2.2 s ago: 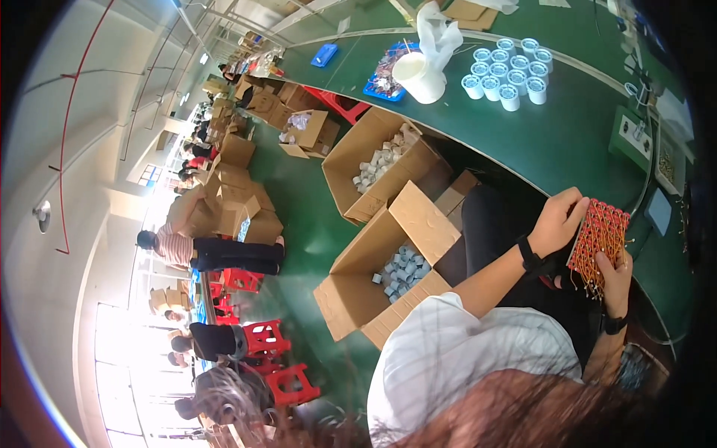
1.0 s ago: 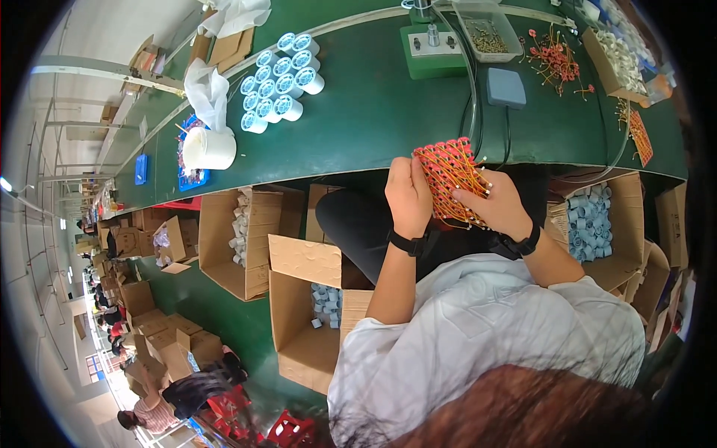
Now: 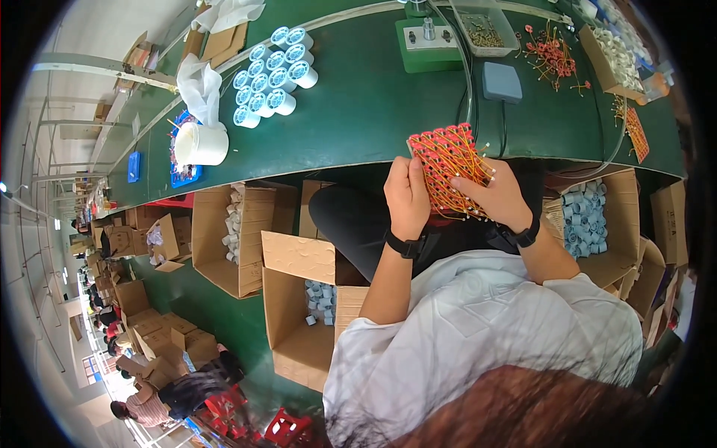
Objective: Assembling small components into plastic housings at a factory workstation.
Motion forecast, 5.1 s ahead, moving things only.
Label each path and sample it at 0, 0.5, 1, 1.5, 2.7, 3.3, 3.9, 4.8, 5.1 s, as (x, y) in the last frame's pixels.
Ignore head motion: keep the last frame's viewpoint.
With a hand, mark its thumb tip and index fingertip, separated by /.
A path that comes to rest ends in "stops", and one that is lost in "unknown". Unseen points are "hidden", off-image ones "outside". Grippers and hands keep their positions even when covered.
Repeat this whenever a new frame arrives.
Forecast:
red circuit board panel with orange wires: (448, 168) (451, 163) (453, 160) (452, 157) (456, 151) (451, 160) (452, 168) (450, 177) (448, 176)
left hand: (414, 160)/(417, 173) (422, 168)/(424, 178) (426, 171)/(426, 179) (428, 174)/(427, 182) (443, 171)/(435, 159) (448, 175)/(445, 165) (452, 175)/(448, 162) stops
right hand: (455, 183)/(450, 170) (458, 176)/(454, 166) (458, 171)/(456, 164) (460, 171)/(460, 164) (456, 176)/(458, 155) (458, 180)/(460, 175) stops

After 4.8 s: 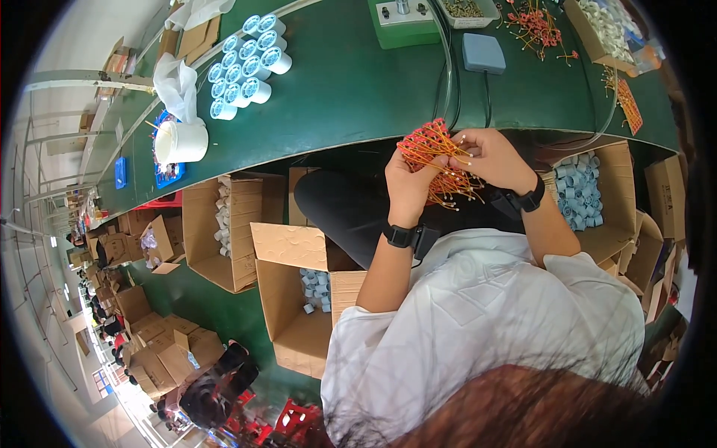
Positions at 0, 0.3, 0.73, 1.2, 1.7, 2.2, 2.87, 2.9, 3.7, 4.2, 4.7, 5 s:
red circuit board panel with orange wires: (435, 152) (433, 152) (431, 151) (437, 150) (465, 126) (488, 122) (468, 128) (465, 129) (442, 160) (440, 165) (441, 170) (441, 174)
bunch of red wired circuit board strips: hidden hidden hidden hidden (419, 173) (401, 162) (335, 95) stops
left hand: (443, 156)/(432, 141) (440, 153)/(429, 142) (434, 154)/(425, 140) (432, 161)/(424, 137) (426, 166)/(416, 151) (395, 149)/(390, 140) (402, 115)/(379, 88) (412, 117)/(399, 94) (440, 146)/(450, 143) (444, 152)/(452, 153) (449, 168)/(440, 139) (451, 174)/(437, 138)
right hand: (452, 162)/(447, 153) (447, 158)/(446, 149) (445, 159)/(437, 138) (469, 116)/(436, 123) (484, 101)/(464, 99) (493, 102)/(478, 97) (480, 113)/(461, 105) (475, 114)/(456, 106) (452, 129)/(451, 125) (448, 140)/(447, 136) (451, 140)/(447, 143) (442, 156)/(441, 153)

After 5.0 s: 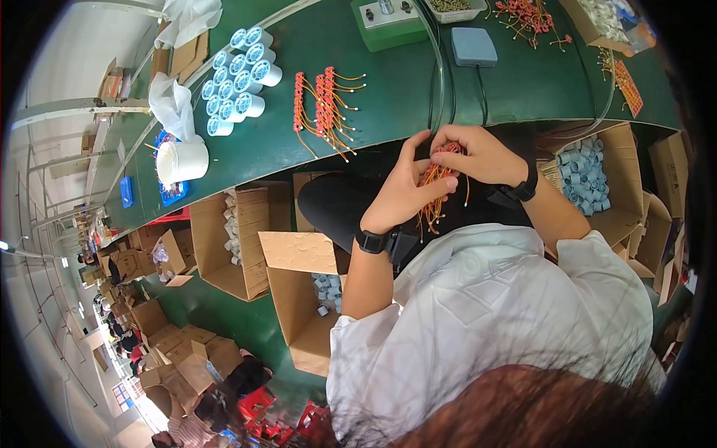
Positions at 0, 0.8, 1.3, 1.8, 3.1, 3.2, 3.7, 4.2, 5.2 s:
red circuit board panel with orange wires: (439, 176) (438, 175) (440, 173) (443, 176) (482, 120) (495, 96) (528, 30) (526, 26) (525, 17)
left hand: (448, 176)/(432, 139) (434, 161)/(446, 159) (419, 149)/(438, 147) (438, 166)/(442, 154) (476, 114)/(475, 105) (489, 88)/(487, 80) (523, 22)/(523, 18) (519, 19)/(514, 15) (521, 1)/outside
right hand: (438, 157)/(437, 154) (441, 150)/(441, 144) (439, 145)/(439, 147) (440, 146)/(445, 140) (486, 101)/(483, 98) (503, 78)/(502, 75) (538, 20)/(527, 20) (535, 14)/(527, 14) (534, 1)/(523, 5)

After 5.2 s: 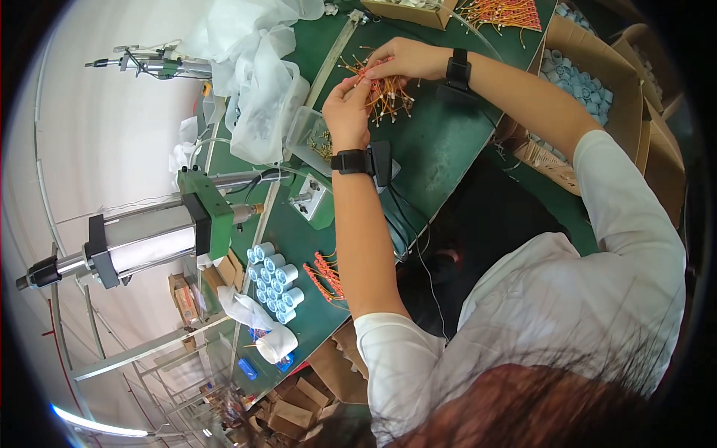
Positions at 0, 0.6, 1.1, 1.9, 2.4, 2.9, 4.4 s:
bunch of red wired circuit board strips: (328, 273) (328, 273) (328, 273) (333, 256) (330, 257) (298, 277) (395, 250)
left hand: (364, 80)/(362, 77) (369, 91)/(359, 82) (361, 222)/(350, 203) (340, 263)/(319, 269) (336, 264)/(322, 266) (296, 288)/(294, 282) (380, 262)/(376, 253)
right hand: (367, 73)/(369, 81) (380, 81)/(372, 69) (383, 113)/(353, 83) (401, 54)/(384, 31) (444, 114)/(431, 92) (441, 118)/(433, 104) (381, 226)/(376, 225)

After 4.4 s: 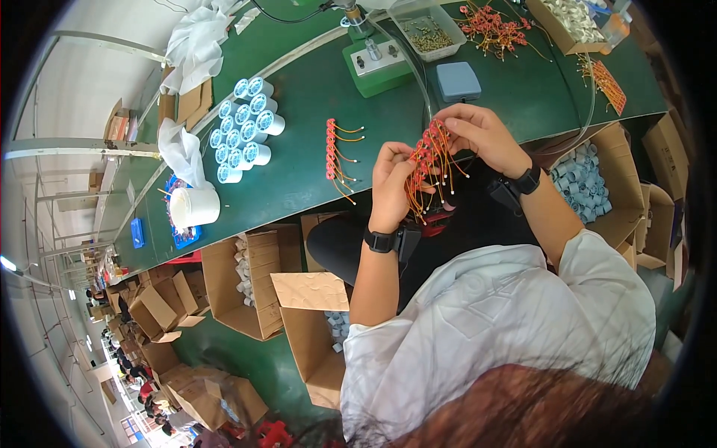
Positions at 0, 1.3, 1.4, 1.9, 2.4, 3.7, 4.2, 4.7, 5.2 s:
bunch of red wired circuit board strips: (429, 159) (429, 191) (427, 192) (429, 196) (425, 193) (425, 186) (423, 188) (420, 183) (425, 178)
left hand: (411, 158)/(410, 148) (431, 173)/(437, 170) (430, 176)/(436, 171) (427, 185)/(432, 177) (425, 182)/(430, 179) (412, 178)/(417, 165) (410, 179)/(413, 167) (415, 180)/(415, 168) (415, 176)/(414, 159)
right hand: (448, 122)/(436, 120) (445, 146)/(442, 147) (442, 147)/(439, 148) (430, 162)/(431, 160) (433, 160)/(435, 158) (421, 161)/(416, 161) (421, 167)/(417, 165) (426, 158)/(422, 151) (427, 156)/(420, 155)

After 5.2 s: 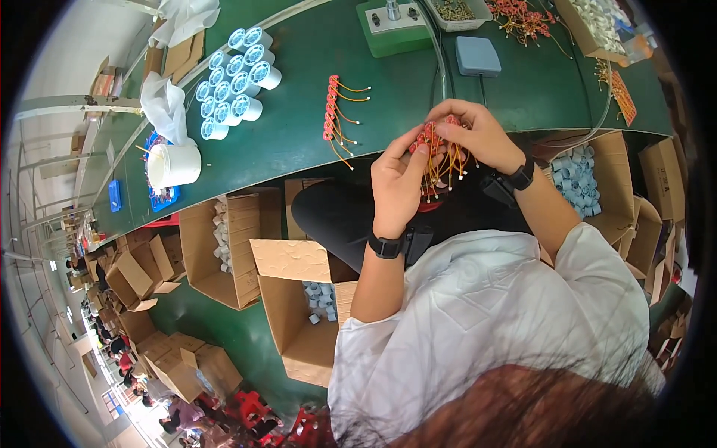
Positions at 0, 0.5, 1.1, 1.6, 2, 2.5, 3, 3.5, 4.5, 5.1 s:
bunch of red wired circuit board strips: (439, 148) (496, 70) (531, 39) hidden hidden hidden hidden hidden hidden hidden
single red wired circuit board strip: (332, 109) (332, 109) (332, 109) (333, 105) (334, 102) (453, 135) (449, 144) (438, 145) (458, 115) (537, 68)
left hand: (425, 145)/(425, 127) (488, 60)/(483, 49) (525, 28)/(517, 20) (410, 52)/(396, 34) (330, 116)/(313, 113) (442, 153)/(429, 150) (441, 150)/(440, 142) (432, 149)/(432, 149) (444, 124)/(443, 114) (523, 60)/(522, 56)
right hand: (440, 126)/(431, 123) (505, 50)/(502, 45) (542, 31)/(545, 20) (571, 66)/(571, 50) (556, 94)/(553, 83) (457, 108)/(442, 101) (449, 123)/(444, 119) (437, 135)/(433, 126) (451, 104)/(447, 102) (533, 49)/(533, 41)

